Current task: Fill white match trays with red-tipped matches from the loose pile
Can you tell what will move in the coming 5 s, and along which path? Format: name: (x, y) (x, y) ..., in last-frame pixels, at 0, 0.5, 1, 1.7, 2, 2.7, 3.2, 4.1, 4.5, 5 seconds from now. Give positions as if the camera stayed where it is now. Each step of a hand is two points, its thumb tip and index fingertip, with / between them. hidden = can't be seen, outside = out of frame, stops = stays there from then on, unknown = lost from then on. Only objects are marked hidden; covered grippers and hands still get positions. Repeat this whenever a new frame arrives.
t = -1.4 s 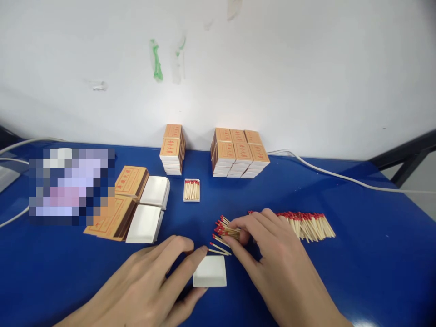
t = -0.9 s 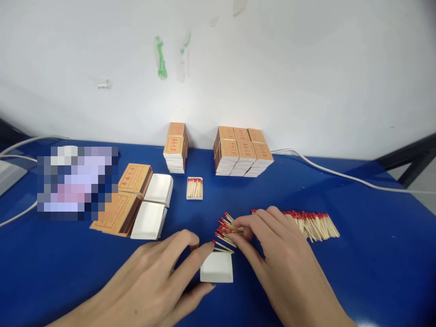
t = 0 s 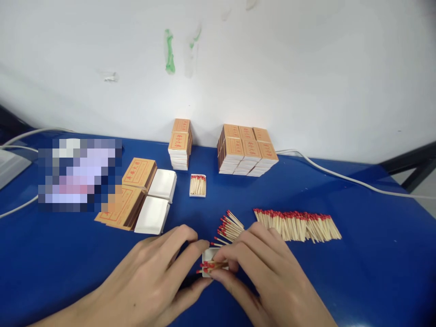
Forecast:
white match tray: (217, 263) (216, 262) (218, 258) (218, 257) (217, 256) (220, 250) (216, 255) (214, 265) (214, 263) (213, 268)
bunch of red-tipped matches: (215, 266) (215, 260) (217, 258) (216, 258) (216, 256) (219, 251) (214, 257) (214, 264) (213, 257) (213, 266)
left hand: (203, 267)/(210, 249) (205, 269)/(212, 248) (203, 269)/(209, 269) (206, 266)/(212, 269) (202, 264)/(217, 266) (199, 262)/(212, 252) (201, 265)/(206, 229) (206, 274)/(207, 245) (207, 271)/(207, 243) (205, 269)/(206, 253)
right hand: (218, 259)/(222, 268) (220, 257)/(220, 264) (223, 260)/(223, 263) (231, 255)/(222, 262) (231, 257)/(221, 257) (226, 258)/(216, 243) (225, 260)/(216, 244) (235, 259)/(225, 265) (241, 252)/(225, 253) (247, 262)/(230, 283)

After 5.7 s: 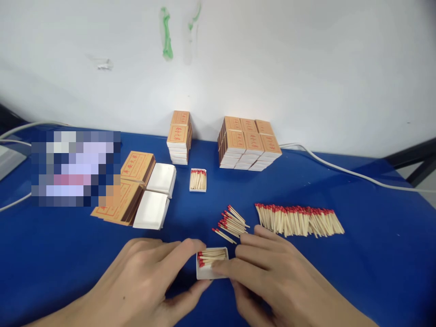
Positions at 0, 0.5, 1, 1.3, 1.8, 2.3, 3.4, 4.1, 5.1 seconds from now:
white match tray: (213, 263) (213, 267) (217, 289) (216, 279) (214, 266) (215, 265) (215, 260) stops
bunch of red-tipped matches: (212, 258) (211, 260) (216, 280) (215, 271) (214, 260) (215, 258) hidden hidden hidden
bunch of red-tipped matches: (232, 223) (232, 223) (232, 223) (232, 226) (234, 226) (237, 224) (217, 263) stops
left hand: (207, 266)/(206, 254) (207, 267)/(208, 255) (208, 289)/(205, 277) (207, 275)/(206, 268) (207, 271)/(208, 257) (204, 265)/(207, 242) (209, 268)/(206, 253) (204, 270)/(201, 254) (211, 267)/(210, 271)
right hand: (238, 271)/(228, 289) (245, 255)/(223, 259) (228, 229)/(238, 211) (233, 227)/(239, 226) (242, 225)/(239, 233) (248, 225)/(240, 229) (221, 260)/(214, 271) (225, 259)/(223, 261) (232, 259)/(232, 272)

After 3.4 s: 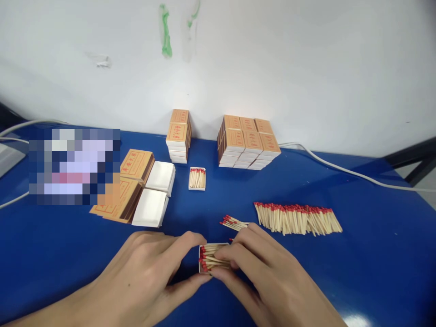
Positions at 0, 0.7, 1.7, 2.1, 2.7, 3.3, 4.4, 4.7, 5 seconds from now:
left hand: (208, 265)/(205, 251) (203, 267)/(200, 252) (210, 264)/(208, 269) (209, 273)/(206, 249) (205, 262)/(212, 243) (205, 263)/(209, 244) (213, 270)/(212, 245) (211, 274)/(210, 247) (210, 272)/(209, 248)
right hand: (220, 258)/(213, 268) (224, 257)/(221, 259) (230, 256)/(230, 269) (231, 252)/(231, 263) (239, 228)/(240, 222) (247, 235)/(242, 245) (244, 218)/(244, 226) (249, 221)/(248, 230) (247, 222)/(247, 230)

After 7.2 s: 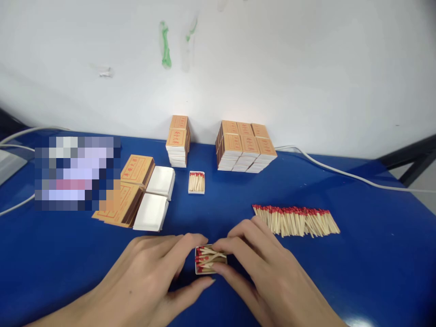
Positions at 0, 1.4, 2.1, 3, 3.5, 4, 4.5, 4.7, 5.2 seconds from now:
white match tray: (211, 259) (208, 255) (209, 246) (212, 256) (212, 264) (212, 266) (213, 267) (211, 266) (213, 244)
bunch of red-tipped matches: (211, 257) (208, 255) (209, 246) (212, 255) (212, 264) (212, 266) (213, 267) (211, 266) (213, 244)
left hand: (210, 268)/(208, 247) (201, 262)/(211, 255) (199, 258)/(202, 233) (200, 264)/(206, 240) (206, 274)/(209, 247) (201, 268)/(208, 251) (201, 292)/(213, 236) (202, 296)/(215, 236) (184, 283)/(192, 242)
right hand: (221, 253)/(217, 256) (224, 252)/(214, 248) (220, 241)/(221, 250) (212, 252)/(218, 255) (209, 249)/(218, 255) (220, 245)/(217, 256) (220, 255)/(210, 229) (207, 293)/(208, 226) (215, 269)/(210, 235)

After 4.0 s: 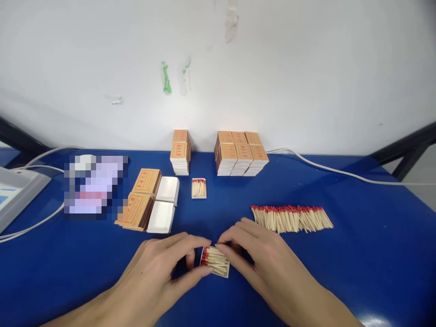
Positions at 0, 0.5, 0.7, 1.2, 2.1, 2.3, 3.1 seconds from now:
white match tray: (215, 261) (216, 261) (215, 261) (216, 243) (214, 247) stops
bunch of red-tipped matches: (215, 261) (216, 261) (215, 261) (216, 243) (214, 247) stops
left hand: (207, 264)/(211, 248) (208, 285)/(215, 235) (209, 288)/(216, 234) (192, 276)/(197, 240) (200, 269)/(210, 249) (202, 268)/(211, 244) (201, 269)/(206, 246)
right hand: (222, 242)/(220, 253) (222, 251)/(212, 229) (213, 285)/(210, 226) (219, 265)/(213, 235) (213, 269)/(210, 230) (213, 270)/(211, 230) (219, 274)/(213, 235)

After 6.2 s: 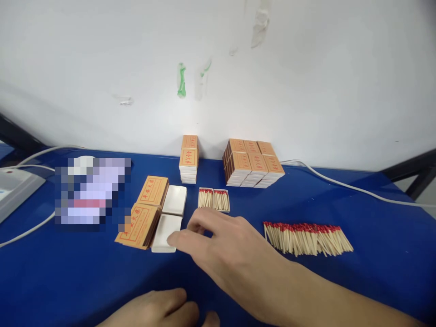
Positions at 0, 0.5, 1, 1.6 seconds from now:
white match tray: (166, 233) (166, 236) (227, 257) (236, 275)
right hand: (195, 248)/(186, 257) (190, 239)/(180, 252) (249, 269)/(237, 275) (263, 280)/(247, 289)

